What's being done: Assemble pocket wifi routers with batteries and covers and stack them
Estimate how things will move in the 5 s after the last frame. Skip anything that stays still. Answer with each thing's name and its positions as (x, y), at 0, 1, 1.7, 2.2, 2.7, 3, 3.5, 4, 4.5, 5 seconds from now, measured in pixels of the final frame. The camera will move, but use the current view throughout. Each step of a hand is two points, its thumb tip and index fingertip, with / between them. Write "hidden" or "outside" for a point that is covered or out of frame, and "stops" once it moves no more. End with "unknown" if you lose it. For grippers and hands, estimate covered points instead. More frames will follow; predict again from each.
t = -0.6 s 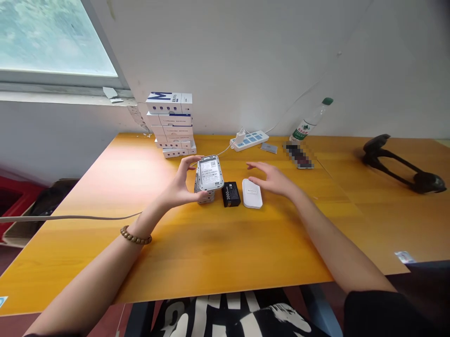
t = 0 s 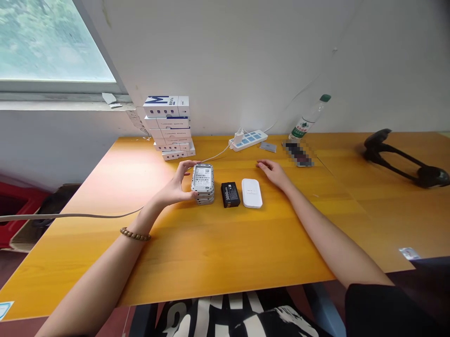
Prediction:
left hand: (199, 193)/(196, 166) (195, 189)/(194, 163) (200, 184)/(203, 177) (190, 171)/(196, 167) (206, 198)/(201, 167) stops
right hand: (257, 163)/(255, 163) (258, 163)/(256, 164) (252, 170)/(249, 163) (254, 170)/(250, 163) (254, 171)/(251, 163) (254, 171)/(251, 163) (254, 171)/(251, 163) (254, 171)/(251, 163) (254, 171)/(251, 163) (247, 173)/(242, 164)

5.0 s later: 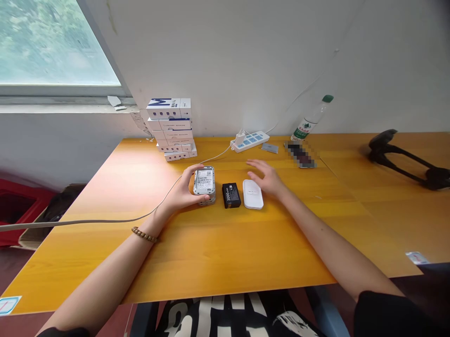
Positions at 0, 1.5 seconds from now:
open pocket wifi router body with white label: (205, 181) (237, 239)
black rectangular battery: (231, 194) (236, 229)
left hand: (209, 197)/(203, 167) (241, 271)/(235, 219)
right hand: (248, 174)/(243, 165) (238, 241)/(230, 226)

